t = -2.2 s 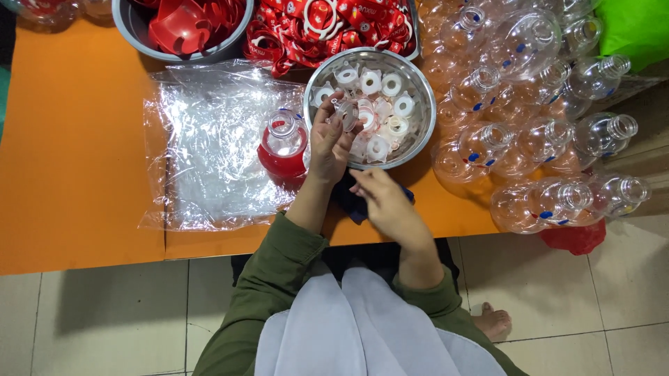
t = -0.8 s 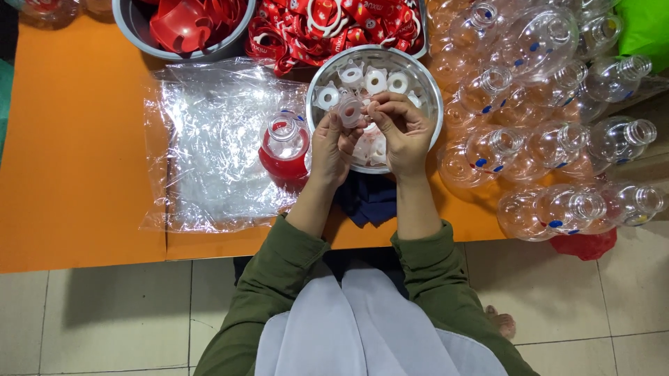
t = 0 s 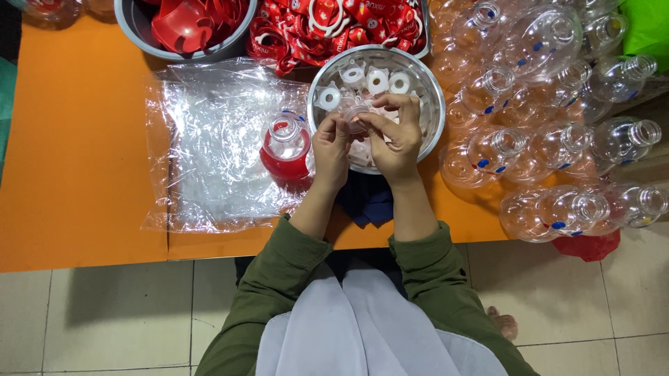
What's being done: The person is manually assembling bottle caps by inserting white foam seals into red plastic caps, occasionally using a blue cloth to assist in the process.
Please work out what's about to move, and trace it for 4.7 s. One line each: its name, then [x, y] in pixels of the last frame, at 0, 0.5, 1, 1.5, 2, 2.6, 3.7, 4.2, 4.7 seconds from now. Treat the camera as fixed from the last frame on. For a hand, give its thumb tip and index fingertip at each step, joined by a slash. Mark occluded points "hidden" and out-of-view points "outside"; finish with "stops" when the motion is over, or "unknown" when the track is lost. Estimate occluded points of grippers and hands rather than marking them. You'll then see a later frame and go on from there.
left hand: [341, 120]/[350, 121] [351, 121]/[351, 111] [350, 123]/[352, 117] [351, 125]/[354, 118] [356, 128]/[357, 122] [356, 126]/[357, 121] stops
right hand: [355, 115]/[358, 115] [357, 115]/[357, 116] [352, 120]/[352, 122] [361, 125]/[365, 98] [361, 127]/[363, 102] [362, 123]/[364, 100] [358, 125]/[364, 98] [355, 126]/[355, 101] [360, 120]/[354, 105]

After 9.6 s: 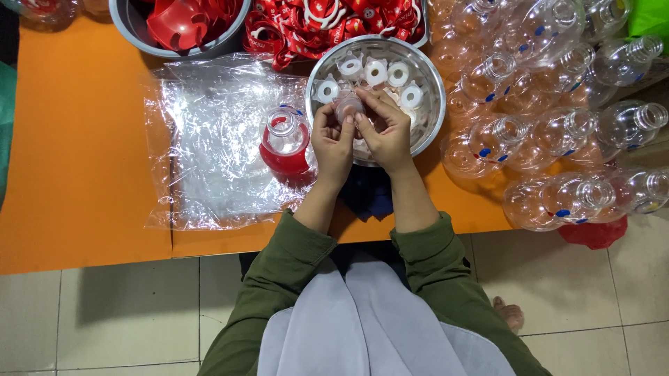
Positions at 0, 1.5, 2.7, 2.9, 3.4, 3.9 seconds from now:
clear plastic cap with white seal: [348, 107] [360, 119] [282, 119] [279, 125] stops
left hand: [348, 115]/[340, 102] [356, 132]/[342, 115] [292, 131]/[270, 110] [293, 135]/[274, 111] [302, 135]/[275, 109] [304, 137]/[277, 111]
right hand: [356, 112]/[358, 86] [373, 127]/[372, 101] [273, 135]/[277, 103] [272, 137]/[264, 112] [273, 136]/[264, 114] [272, 138]/[269, 117]

